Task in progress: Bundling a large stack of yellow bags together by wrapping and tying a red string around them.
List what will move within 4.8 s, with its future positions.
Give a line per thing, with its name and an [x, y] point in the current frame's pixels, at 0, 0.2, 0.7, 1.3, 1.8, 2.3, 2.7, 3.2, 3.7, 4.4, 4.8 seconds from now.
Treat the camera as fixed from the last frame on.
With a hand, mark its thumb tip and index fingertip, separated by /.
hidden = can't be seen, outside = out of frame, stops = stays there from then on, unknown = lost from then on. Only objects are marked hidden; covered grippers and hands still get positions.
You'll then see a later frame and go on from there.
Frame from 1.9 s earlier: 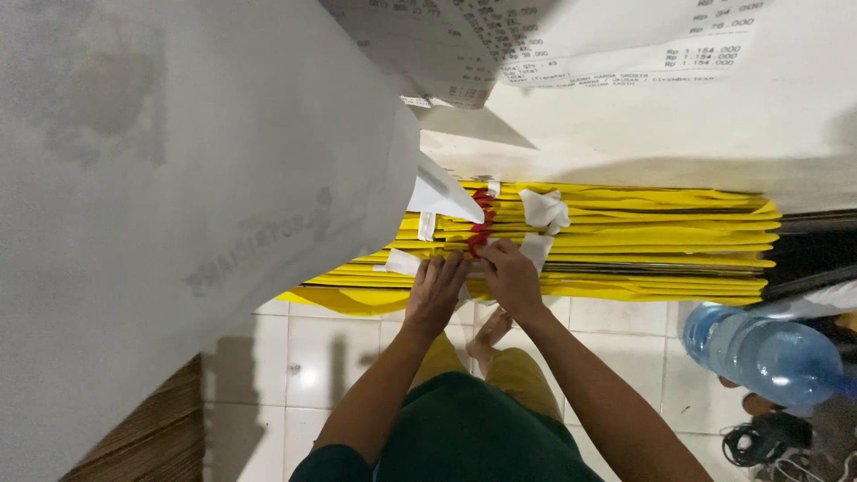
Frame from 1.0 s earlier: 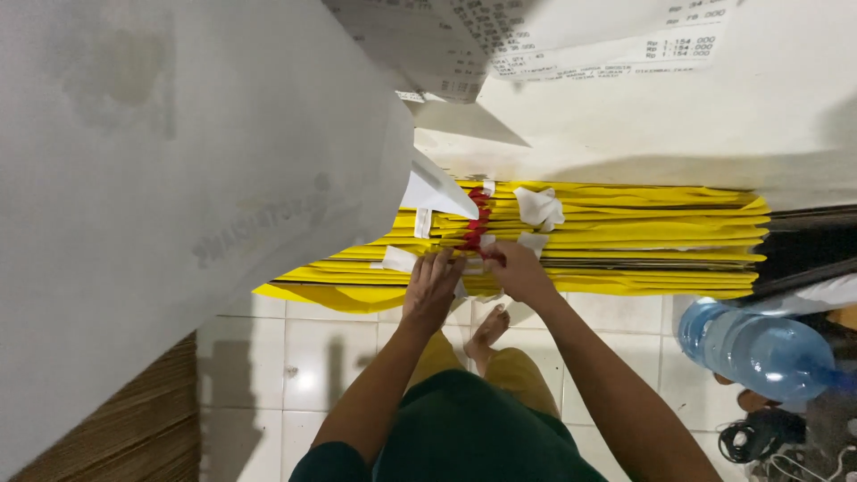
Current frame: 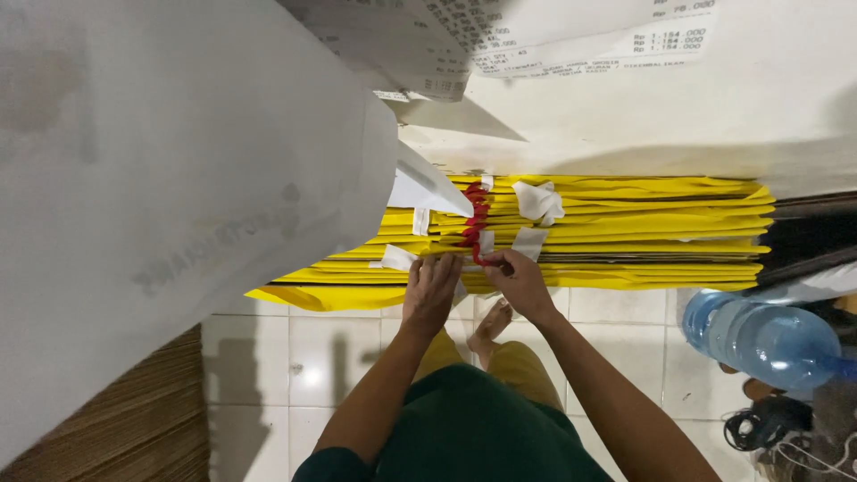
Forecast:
left hand: [449, 272]/[459, 258] [450, 268]/[460, 256] [448, 279]/[460, 260] [451, 279]/[461, 261] [406, 301]/[370, 305] [284, 296]/[303, 281] [229, 296]/[242, 298] [268, 288]/[253, 280] [281, 316]/[275, 294] [243, 294]/[227, 289] [257, 299]/[235, 280]
right hand: [485, 270]/[484, 260] [485, 266]/[485, 256] [470, 261]/[472, 260] [480, 272]/[476, 268] [492, 302]/[483, 292] [518, 343]/[508, 335] [527, 356]/[519, 347] [437, 367]/[414, 347] [414, 329]/[398, 302] [412, 302]/[407, 301] [423, 317]/[419, 311]

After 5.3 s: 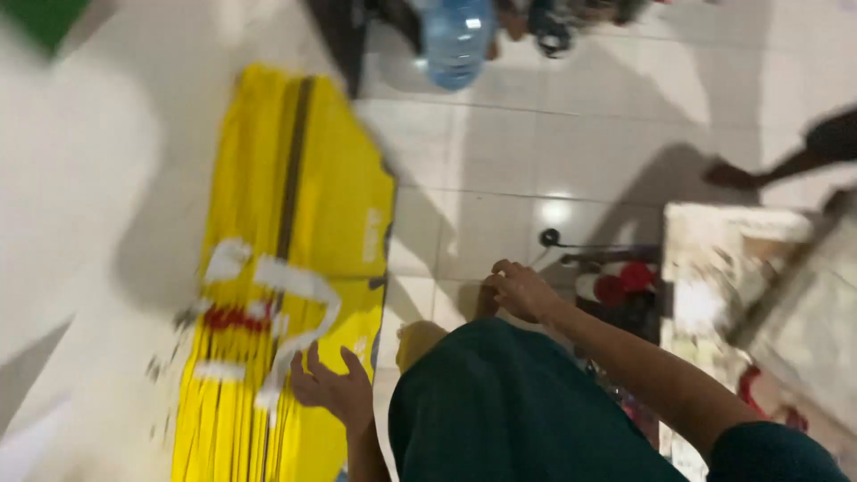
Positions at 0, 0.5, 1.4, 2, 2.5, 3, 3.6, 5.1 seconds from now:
red string: hidden [794, 452] [743, 381] [554, 273] [379, 256] [339, 214] [110, 258] [236, 218]
left hand: [337, 347]/[315, 349] [387, 310]/[381, 278] [567, 315]/[558, 293] [424, 351]/[415, 359] [372, 293]/[383, 302] [305, 327]/[301, 316] [174, 351]/[159, 337] [300, 345]/[267, 343]
right hand: [499, 298]/[487, 281] [674, 400]/[674, 390] [662, 356]/[643, 354] [719, 124]/[719, 129] [441, 185]/[426, 175] [327, 208]/[329, 218] [181, 302]/[102, 353] [274, 302]/[270, 298]

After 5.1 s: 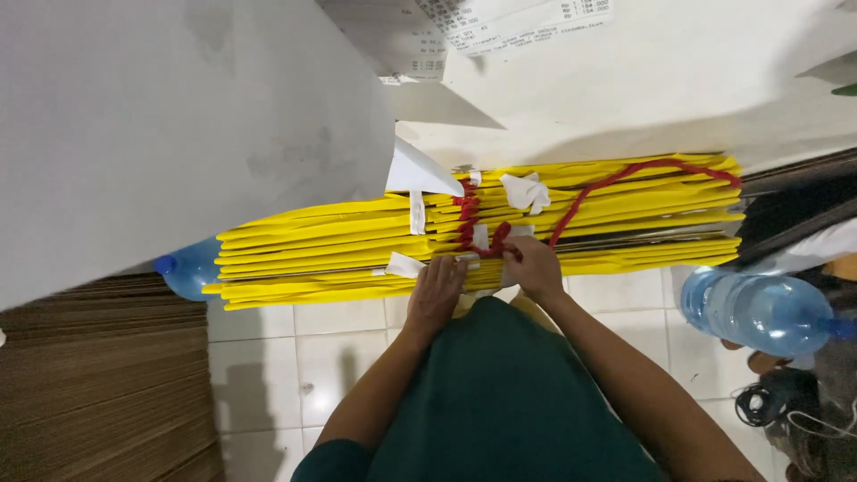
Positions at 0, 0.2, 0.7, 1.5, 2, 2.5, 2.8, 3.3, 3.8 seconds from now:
left hand: [462, 289]/[465, 264] [465, 285]/[476, 259] [465, 280]/[486, 256] [468, 280]/[488, 256] [466, 283]/[486, 261] [464, 286]/[485, 263] [466, 285]/[489, 262] stops
right hand: [502, 254]/[502, 245] [511, 249]/[513, 233] [505, 258]/[502, 247] [491, 247]/[491, 247] [495, 248]/[496, 254] [495, 252]/[495, 255] [496, 250]/[496, 253] [490, 252]/[484, 251] [491, 252]/[482, 249]

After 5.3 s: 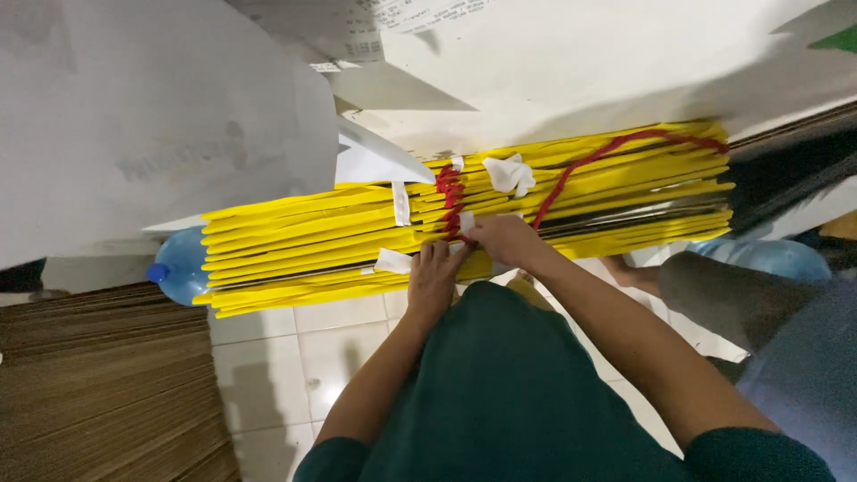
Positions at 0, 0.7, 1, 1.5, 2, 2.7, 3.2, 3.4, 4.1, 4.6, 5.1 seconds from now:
left hand: [450, 272]/[471, 246] [450, 276]/[467, 249] [451, 276]/[465, 257] [457, 275]/[469, 258] [454, 283]/[466, 262] [456, 275]/[468, 259] [459, 280]/[468, 260] [455, 278]/[464, 260] [456, 281]/[458, 269] [460, 281]/[459, 274] [445, 283]/[442, 271]
right hand: [478, 241]/[478, 242] [496, 248]/[476, 244] [498, 228]/[508, 224] [496, 240]/[500, 234] [492, 247]/[491, 243] [481, 256]/[481, 256] [488, 261]/[482, 259] [494, 262]/[482, 257] [489, 262]/[489, 260] [482, 256]/[481, 254] [485, 263]/[486, 260]

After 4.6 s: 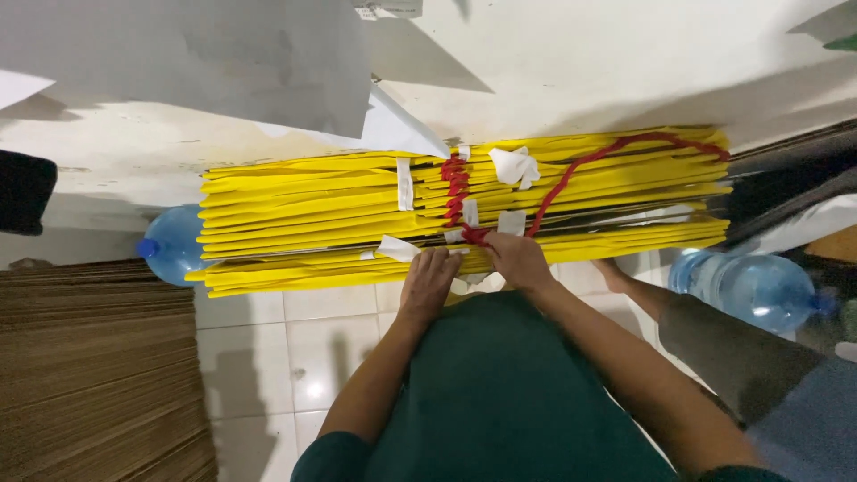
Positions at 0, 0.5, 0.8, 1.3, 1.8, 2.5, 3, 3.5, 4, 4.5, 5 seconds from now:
red string: [573, 165] [573, 164] [572, 166] [573, 166] [578, 170] [616, 201] [622, 206] [618, 206] [614, 203] [609, 209] [607, 205]
left hand: [459, 268]/[458, 261] [443, 269]/[441, 257] [440, 268]/[441, 261] [439, 272]/[443, 256] [443, 277]/[446, 264] [451, 280]/[456, 265] [445, 276]/[470, 269] [441, 281]/[469, 267] [449, 278]/[464, 265] [452, 281]/[465, 271] [451, 285]/[463, 274]
right hand: [482, 245]/[481, 243] [484, 252]/[485, 249] [487, 252]/[483, 247] [482, 255]/[483, 258] [492, 262]/[485, 239] [501, 267]/[498, 255] [508, 270]/[502, 261] [507, 270]/[500, 253] [504, 256]/[504, 245] [486, 264]/[484, 259] [483, 264]/[482, 261]

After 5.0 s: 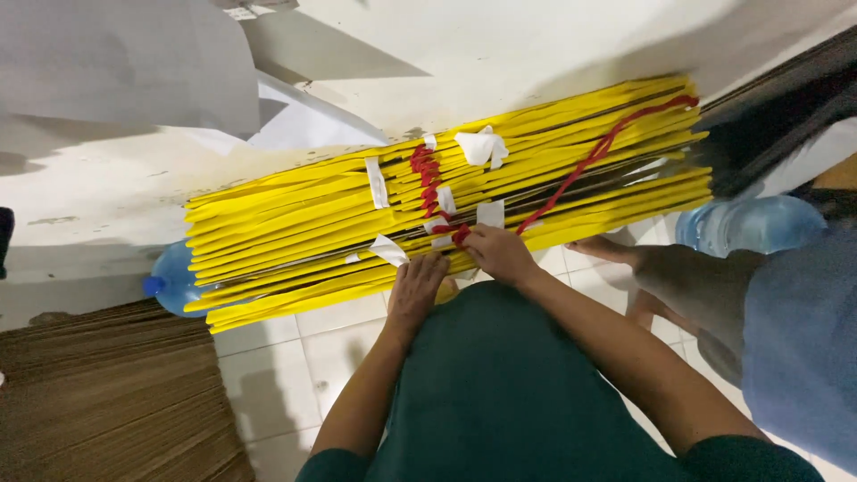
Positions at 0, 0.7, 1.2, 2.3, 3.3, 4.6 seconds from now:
red string: [577, 171] [579, 171] [577, 171] [574, 165] [580, 200] [561, 212]
right hand: [466, 249]/[465, 247] [483, 241]/[478, 235] [467, 246]/[467, 246] [478, 257]/[465, 253] [476, 261]/[468, 254] [480, 268]/[473, 260]

